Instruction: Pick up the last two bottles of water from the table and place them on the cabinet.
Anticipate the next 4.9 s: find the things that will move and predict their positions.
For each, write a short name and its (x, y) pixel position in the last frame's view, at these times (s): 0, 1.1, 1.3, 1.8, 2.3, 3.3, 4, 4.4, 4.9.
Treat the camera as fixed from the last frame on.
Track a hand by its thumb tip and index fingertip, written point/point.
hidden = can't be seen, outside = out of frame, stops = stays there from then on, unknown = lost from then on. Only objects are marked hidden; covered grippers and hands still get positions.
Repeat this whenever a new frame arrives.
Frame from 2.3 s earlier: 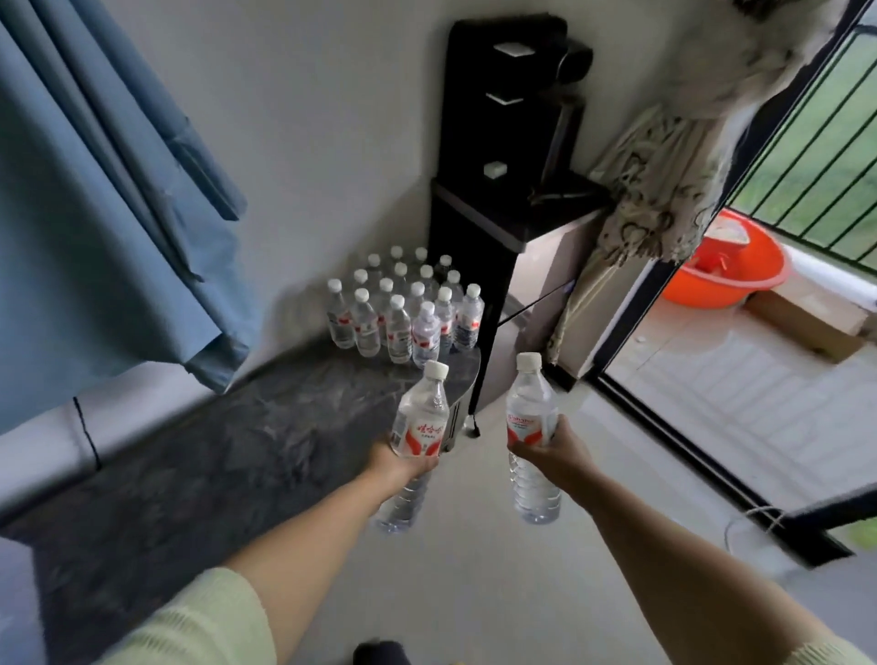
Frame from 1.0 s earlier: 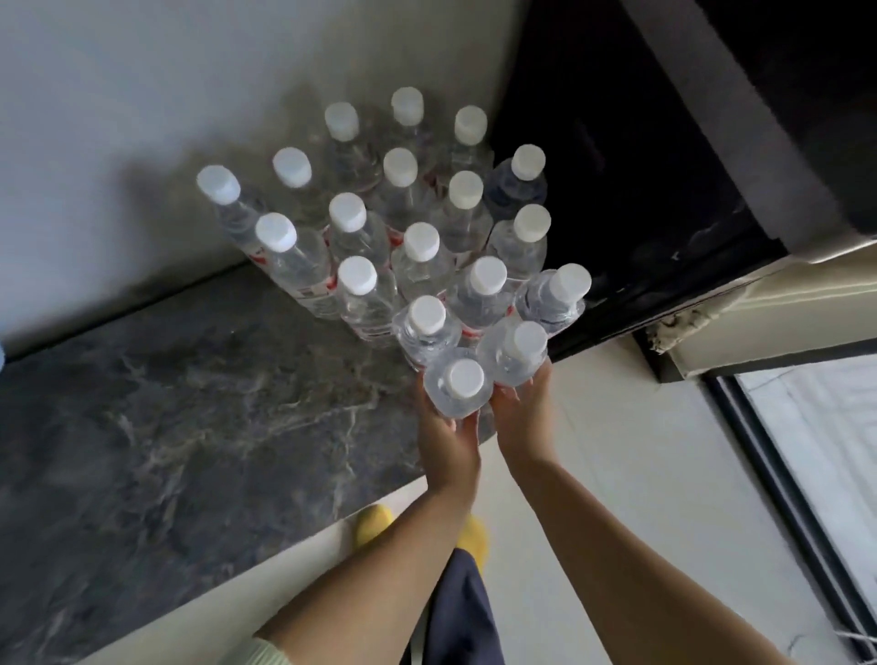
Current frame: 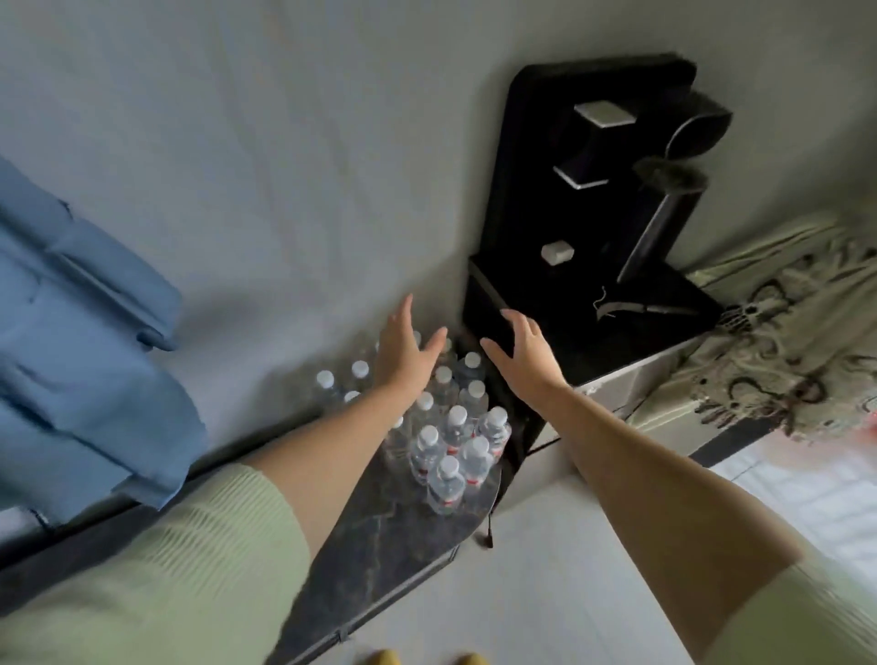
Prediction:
left hand: (442, 326)/(405, 291) (332, 258)/(291, 220) (312, 347)/(262, 309) outside unknown
right hand: (484, 336)/(504, 306) (428, 226)/(425, 195) (396, 287)/(386, 253) outside unknown

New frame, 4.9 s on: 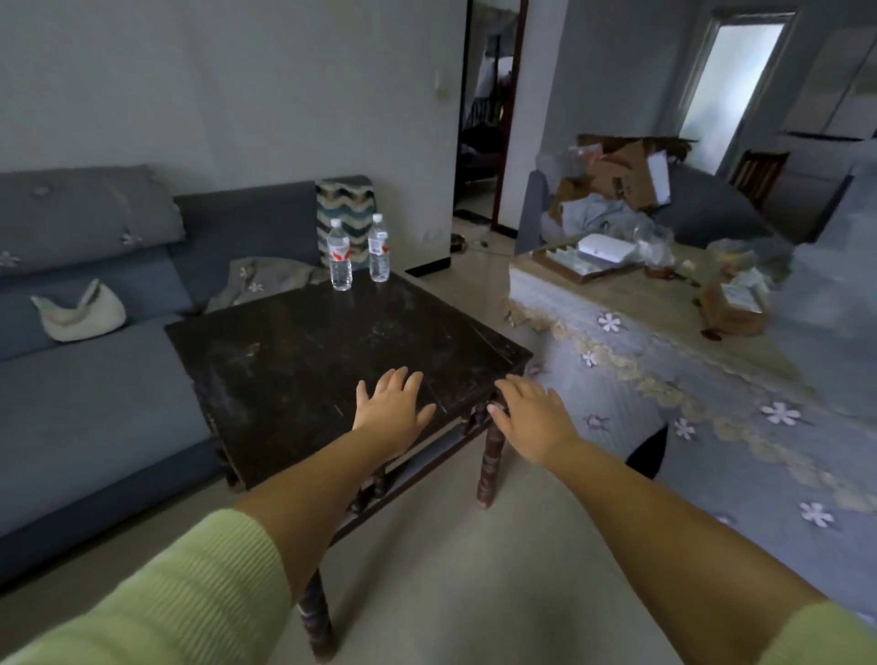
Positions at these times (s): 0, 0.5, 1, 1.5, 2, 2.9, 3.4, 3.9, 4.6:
clear water bottle with red label: (340, 255) (340, 255) (340, 255) (340, 255) (337, 253) (369, 296) (408, 301) (562, 329) (842, 513)
clear water bottle with red label: (378, 250) (378, 250) (378, 250) (378, 250) (376, 247) (407, 277) (467, 301) (630, 351) outside
left hand: (431, 401)/(417, 368) (413, 308)/(401, 290) (395, 280)/(382, 268) (369, 268)/(344, 263) (351, 251)/(327, 247) (380, 285)/(360, 285) (427, 294)/(415, 290) (581, 329)/(578, 323) outside
right hand: (491, 403)/(499, 378) (463, 308)/(468, 298) (437, 279)/(440, 273) (398, 261)/(404, 254) (368, 256)/(380, 245) (397, 284)/(408, 276) (454, 306)/(467, 301) (608, 347)/(639, 353) outside

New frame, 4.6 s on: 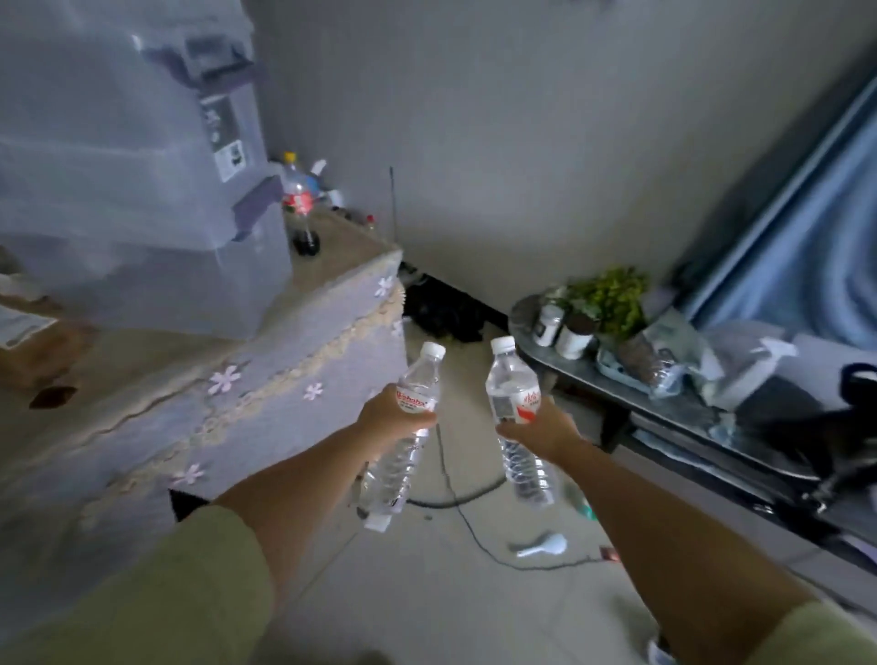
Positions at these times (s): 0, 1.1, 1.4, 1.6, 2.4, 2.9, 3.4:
clear water bottle with red label: (406, 431) outside outside outside outside outside outside
clear water bottle with red label: (519, 421) outside outside outside hidden outside outside
left hand: (438, 417)/(418, 398) outside outside outside outside outside outside
right hand: (494, 427)/(519, 406) outside outside outside outside outside outside

